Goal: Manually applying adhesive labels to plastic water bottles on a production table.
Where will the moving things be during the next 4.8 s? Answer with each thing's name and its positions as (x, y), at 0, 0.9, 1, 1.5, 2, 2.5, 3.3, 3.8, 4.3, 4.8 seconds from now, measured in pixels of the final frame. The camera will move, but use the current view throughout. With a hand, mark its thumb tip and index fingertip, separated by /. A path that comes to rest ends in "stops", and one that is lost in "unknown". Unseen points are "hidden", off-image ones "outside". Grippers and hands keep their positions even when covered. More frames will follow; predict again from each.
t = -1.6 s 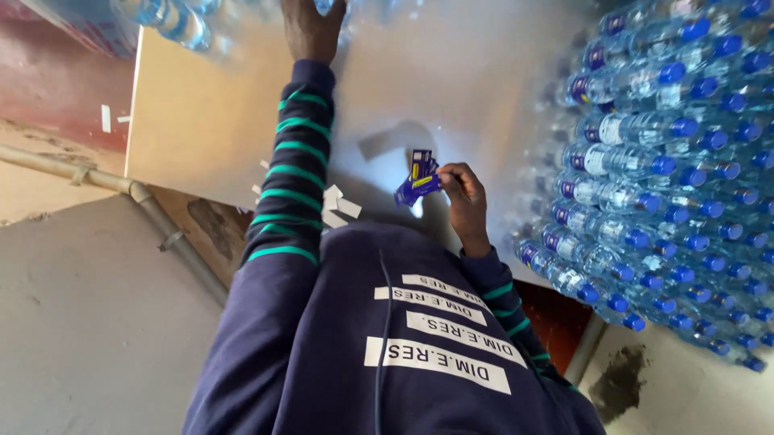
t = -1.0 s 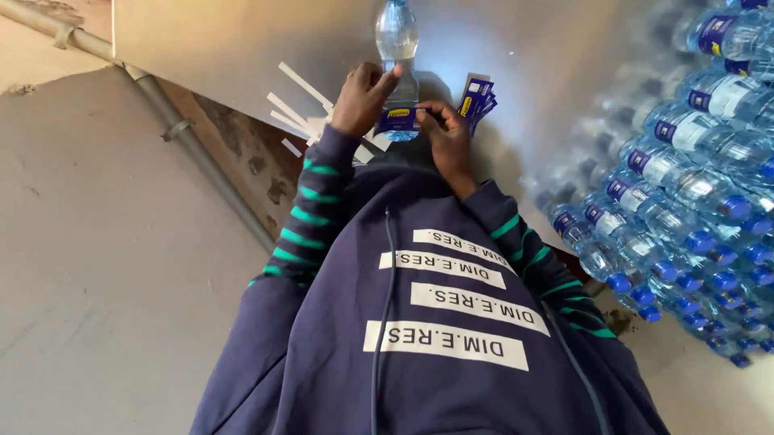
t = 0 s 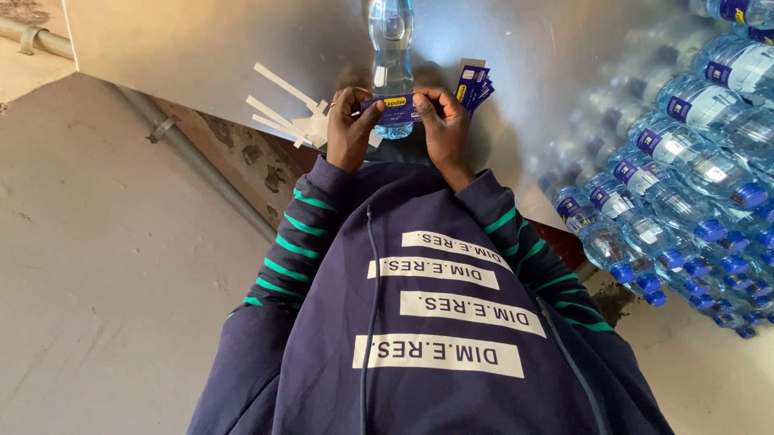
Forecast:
clear water bottle with blue cap: (392, 60) (388, 59) (387, 56) (394, 62) (403, 62) (558, 117) (766, 44) (770, 55) stops
purple adhesive label: (393, 109) (392, 105) (392, 103) (402, 102) (415, 110) (521, 81) (689, 35) (699, 46) stops
purple adhesive label: hidden hidden hidden hidden hidden hidden (463, 84) (465, 85) (470, 159) (464, 190)
left hand: (380, 99)/(370, 105) (372, 98)/(370, 99) (370, 97)/(367, 99) (385, 97)/(373, 80) (411, 116)/(413, 63) (444, 165)/(453, 90) (418, 136)/(416, 77) (418, 126)/(414, 77) (470, 120)/(465, 110) (479, 154)/(466, 122)
right hand: (415, 94)/(414, 92) (418, 74)/(411, 85) (418, 73)/(408, 79) (426, 76)/(396, 89) (430, 86)/(403, 92) (527, 110)/(545, 94) (705, 42)/(720, 52) (478, 54)/(487, 52) (489, 115)/(490, 104) (471, 155)/(462, 146)

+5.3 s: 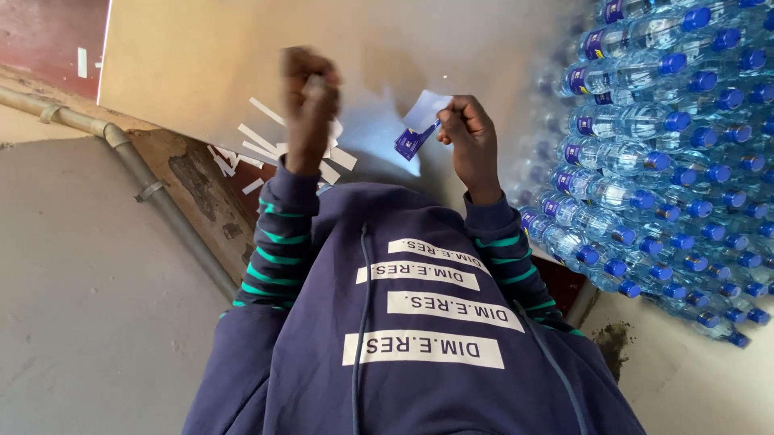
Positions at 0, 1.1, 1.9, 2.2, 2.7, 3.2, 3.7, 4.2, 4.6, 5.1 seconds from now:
clear water bottle with blue cap: hidden hidden hidden (269, 23) (380, 69) (376, 77) stops
purple adhesive label: (427, 110) (334, 83) (422, 88) (382, 128) (385, 117) (384, 104) (382, 101) (382, 107) (376, 108) (375, 111)
left hand: (338, 79)/(318, 68) (346, 110)/(344, 100) unknown
right hand: (447, 111)/(444, 116) (363, 138)/(361, 116) (438, 105)/(446, 99) (401, 130)/(402, 125) (404, 118)/(400, 125) (402, 97)/(400, 110) (401, 99)/(401, 112) (399, 102)/(400, 110) (397, 96)/(387, 102) (396, 94)/(379, 103)

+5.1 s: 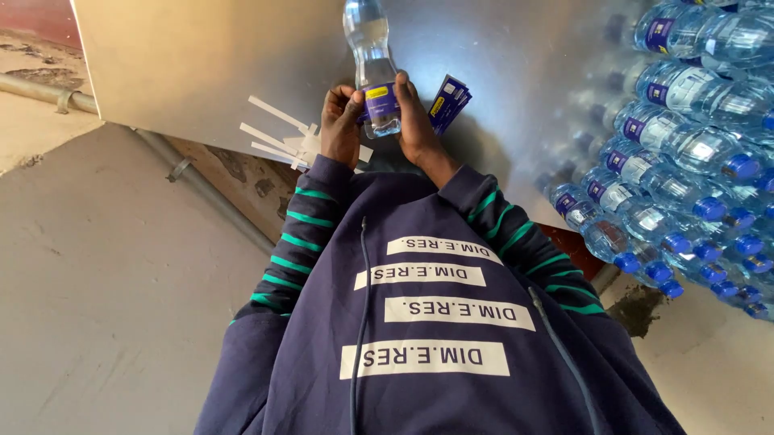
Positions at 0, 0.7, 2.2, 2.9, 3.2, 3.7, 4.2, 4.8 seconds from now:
clear water bottle with blue cap: (374, 60) (430, 69) (689, 78) stops
purple adhesive label: (380, 101) (418, 129) (627, 74) stops
purple adhesive label: hidden hidden (434, 105) (448, 104) (459, 91) (478, 129) (485, 108) (498, 109)
white label backing paper: hidden hidden hidden hidden hidden hidden (465, 124) (370, 125)
left hand: (357, 95)/(354, 94) (433, 146)/(413, 70) (409, 124)/(405, 87) (451, 96)/(454, 83) (449, 88)/(453, 86) (471, 92)/(481, 83) (472, 117)/(473, 101) (372, 81)/(355, 88)
right hand: (404, 76)/(387, 75) (448, 108)/(445, 77) (448, 77)/(456, 81) (477, 94)/(474, 93) (465, 99)/(473, 98) (487, 122)/(477, 122) (488, 122)/(485, 118) (520, 121)/(516, 118)

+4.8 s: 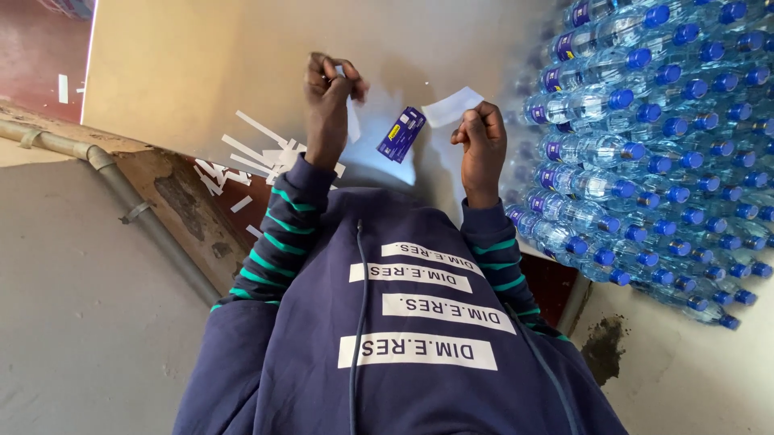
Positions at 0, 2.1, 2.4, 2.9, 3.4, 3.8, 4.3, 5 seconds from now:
clear water bottle with blue cap: hidden hidden (330, 30) (360, 70) (360, 70) (360, 70) (360, 70) (358, 76)
purple adhesive label: (451, 108) (428, 128) (382, 121) (367, 117) (361, 120) stops
right hand: (469, 115)/(465, 116) (441, 124)/(440, 127) (403, 109)/(402, 110) (385, 109)/(384, 111) (377, 108)/(377, 114) stops

